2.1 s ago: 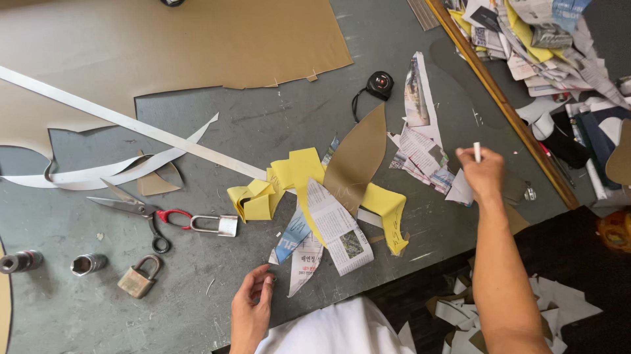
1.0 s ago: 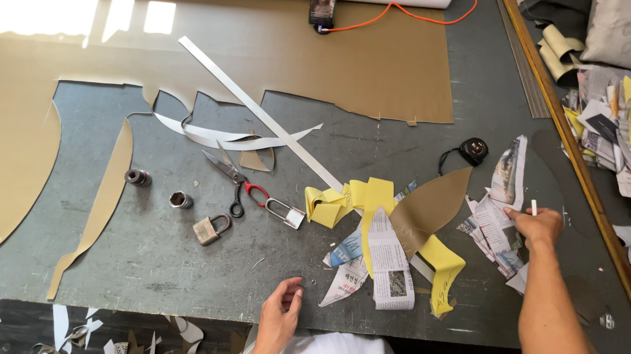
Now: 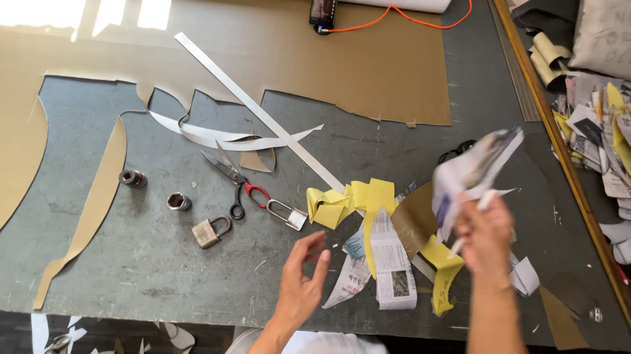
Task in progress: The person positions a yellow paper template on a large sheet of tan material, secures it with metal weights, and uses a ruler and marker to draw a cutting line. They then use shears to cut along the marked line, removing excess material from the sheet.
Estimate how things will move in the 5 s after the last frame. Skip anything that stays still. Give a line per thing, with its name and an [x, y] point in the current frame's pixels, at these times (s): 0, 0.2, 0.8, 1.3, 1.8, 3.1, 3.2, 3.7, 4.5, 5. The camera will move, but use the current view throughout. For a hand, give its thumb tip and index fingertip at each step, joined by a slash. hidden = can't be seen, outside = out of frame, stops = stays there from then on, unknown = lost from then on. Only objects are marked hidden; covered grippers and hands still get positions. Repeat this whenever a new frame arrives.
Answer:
white marking pen: [481, 206] [394, 216] [289, 240] [336, 230] [425, 240] [430, 232] [433, 231] [445, 205] [477, 176] [383, 200]
long newspaper template: [473, 172] [390, 186] [249, 243] [258, 244] [318, 240] [323, 243] [326, 243] [342, 218] [378, 154] [378, 154]
wide curved yellow paper template: [377, 197] [377, 197] [377, 197] [377, 197] [377, 197] [377, 197] [377, 197] [377, 197] [377, 197] [393, 188]
left hand: [327, 254]/[322, 235] [310, 229]/[311, 206] [242, 264]/[254, 230] [220, 277]/[231, 256] [251, 272]/[255, 270] [240, 253]/[240, 242] [244, 252]/[243, 242] [263, 222]/[257, 208] [364, 210]/[360, 186] [351, 218]/[347, 190]
right hand: [463, 197]/[471, 192] [378, 218]/[380, 201] [272, 238]/[277, 231] [322, 218]/[321, 225] [406, 225]/[408, 224] [404, 230]/[412, 213] [407, 226]/[413, 213] [425, 200]/[426, 198] [462, 174]/[467, 169] [373, 213]/[378, 174]

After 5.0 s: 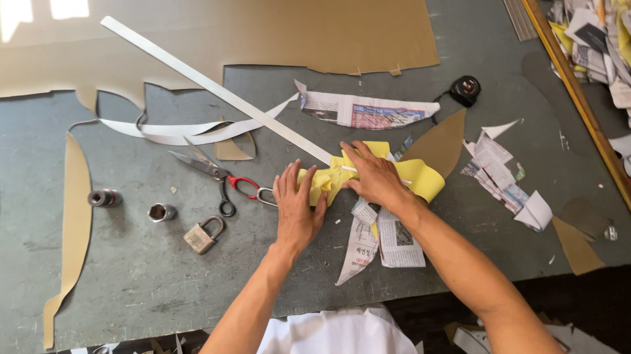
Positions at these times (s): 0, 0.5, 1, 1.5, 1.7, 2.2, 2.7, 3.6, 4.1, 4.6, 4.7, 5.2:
white marking pen: [355, 171] [392, 145] [485, 152] [511, 135] [480, 127] [400, 155] [386, 157] [181, 233] [26, 225] outside outside outside
wide curved yellow paper template: [363, 157] [380, 134] [398, 138] [405, 121] [374, 123] [298, 160] [286, 177] [153, 285] [80, 277] [58, 219] [64, 217] [24, 210]
bunch of newspaper pattern pieces: [386, 239] [370, 217] [342, 215] stops
left hand: [323, 196]/[313, 168] [334, 214]/[309, 178] [378, 202]/[355, 124] [338, 192]/[336, 164] [301, 191]/[296, 161] [217, 216]/[213, 197] [206, 243]/[204, 235] outside outside outside outside outside
right hand: [346, 186]/[345, 145] [362, 153]/[365, 117] [448, 161]/[451, 109] [489, 124]/[509, 75] [454, 119]/[465, 80] [378, 161]/[374, 137] [369, 162]/[363, 155] [163, 237]/[156, 229] [14, 233]/[9, 226] outside outside outside

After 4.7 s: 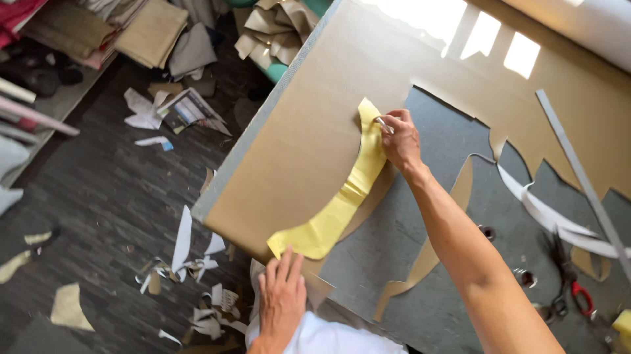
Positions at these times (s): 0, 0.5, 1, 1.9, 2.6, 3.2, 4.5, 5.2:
white marking pen: [385, 125] [360, 210] [322, 231] [343, 203] [351, 213] [356, 239] [355, 231] [353, 233]
wide curved yellow paper template: [353, 192] [344, 172] [339, 179] [363, 169] [364, 159] [355, 170] stops
large tan sheet: [463, 74] [463, 74] [463, 74] [381, 83] [371, 71] stops
left hand: [302, 274]/[297, 249] [341, 183]/[355, 165] [393, 118]/[401, 110] [433, 81]/[438, 66] [315, 204]/[345, 181] [274, 230]/[330, 197] [272, 231]/[331, 198] [276, 220]/[331, 199]
right hand: [384, 120]/[376, 113] [354, 206]/[354, 203] [310, 219]/[329, 221] [327, 203]/[353, 191] [341, 209]/[353, 195] [349, 233]/[356, 225] [330, 224]/[349, 237] [329, 226]/[348, 240]

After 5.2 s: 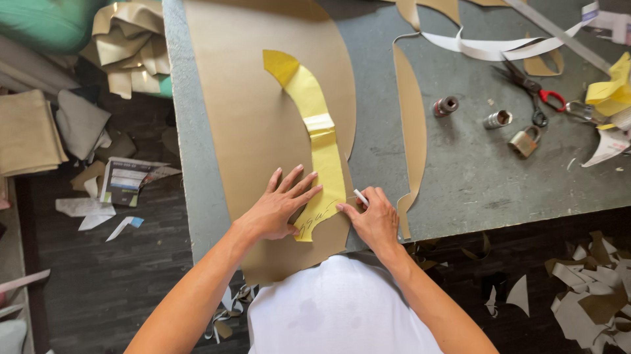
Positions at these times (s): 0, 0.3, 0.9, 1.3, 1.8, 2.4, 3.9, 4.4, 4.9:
white marking pen: [361, 198] [361, 198] [362, 198] [370, 201] [557, 157] [617, 119] [419, 115] [474, 140] [367, 214]
wide curved yellow paper template: [321, 140] [322, 141] [320, 142] [327, 144] [356, 79] [508, 25] stops
narrow curved yellow paper template: [611, 90] [611, 90] [611, 90] [611, 90] [611, 90] [609, 99] [371, 129] [387, 149] [333, 144]
left hand: [292, 237]/[322, 186] [293, 236]/[325, 183] [317, 195]/[319, 162] [330, 150]/[329, 124] [378, 56]/[373, 44] [572, 109]/[587, 83] [348, 181]/[339, 166] [316, 186]/[316, 178] [306, 75]/[315, 71]
right hand: [338, 207]/[361, 206] [339, 207]/[361, 206] [340, 204]/[361, 202] [355, 200]/[365, 201] [548, 149]/[547, 150] [606, 112]/[608, 114] [391, 114]/[386, 94] [451, 123]/[501, 84] [352, 207]/[350, 212]

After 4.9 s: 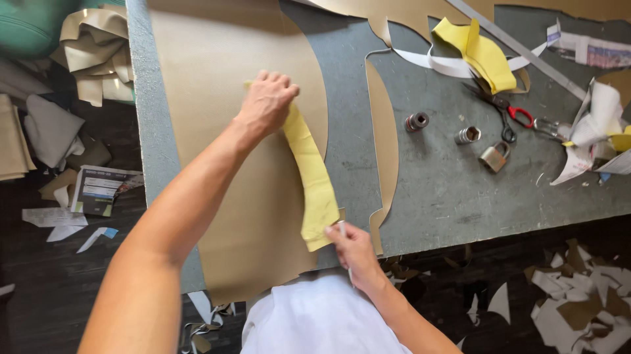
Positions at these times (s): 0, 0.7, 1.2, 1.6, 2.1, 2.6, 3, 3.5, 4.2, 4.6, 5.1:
white marking pen: [344, 236] [327, 237] [320, 225] [316, 223] [316, 223] [318, 218] [320, 216] [324, 219] [380, 208] [432, 180] [495, 159]
narrow curved yellow paper template: [311, 167] [302, 156] [300, 158] [303, 164] [300, 147] [300, 137] [300, 137] [296, 132] [294, 141] stops
left hand: [285, 98]/[294, 94] [307, 217]/[310, 193] [306, 245]/[306, 194] [304, 145]/[302, 121] [296, 102]/[292, 79] [291, 92]/[267, 57] [294, 91]/[264, 50] [310, 184]/[314, 174] [306, 250]/[318, 209] [306, 251]/[319, 209] [301, 251]/[315, 206]
right hand: [329, 229]/[328, 233] [311, 240]/[310, 247] [307, 230]/[313, 199] [303, 232]/[311, 196] [303, 232]/[312, 195] [304, 229]/[313, 191] [304, 228]/[319, 185] [304, 233]/[328, 186] [356, 212]/[386, 181] [410, 179]/[442, 159] [480, 157]/[504, 149]

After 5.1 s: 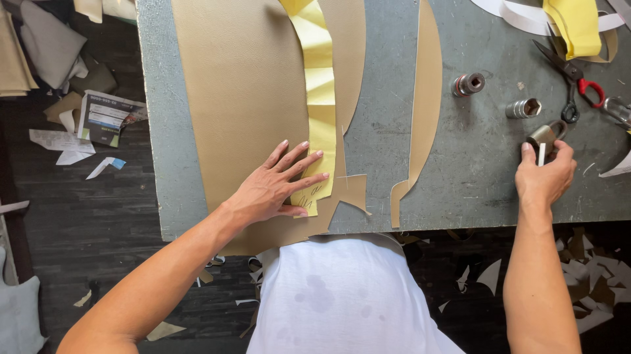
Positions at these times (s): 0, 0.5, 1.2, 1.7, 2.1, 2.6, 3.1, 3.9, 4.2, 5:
white marking pen: [541, 154] [525, 138] [452, 159] [323, 209] [400, 193] [478, 130] [482, 118] [360, 146] [381, 132] [346, 156]
narrow curved yellow paper template: [320, 93] [323, 97] [326, 91] [323, 85] [331, 99] [324, 96] [331, 100] [333, 94] [335, 98] [334, 103]
shiny silver socket: [524, 108] [527, 121] [436, 142] [309, 197] [313, 204] stops
dark metal socket: [468, 85] [468, 85] [468, 85] [468, 85] [468, 85] [468, 85] [480, 105] [348, 130] [368, 118] [338, 141]
left hand: [307, 221]/[330, 177] [304, 221]/[331, 174] [307, 218]/[330, 170] [305, 222]/[320, 155] [290, 193]/[324, 159] [316, 145]/[329, 121] [333, 129]/[337, 86] [332, 139]/[340, 80] [334, 145]/[339, 79] [329, 103]/[330, 66]
right hand: [525, 148]/[555, 144] [508, 130]/[545, 114] [432, 153]/[451, 132] [320, 212]/[309, 182] [389, 188]/[396, 173] [463, 125]/[494, 107] [468, 109]/[491, 97] [348, 140]/[357, 117] [366, 128]/[376, 105] [346, 151]/[343, 123]

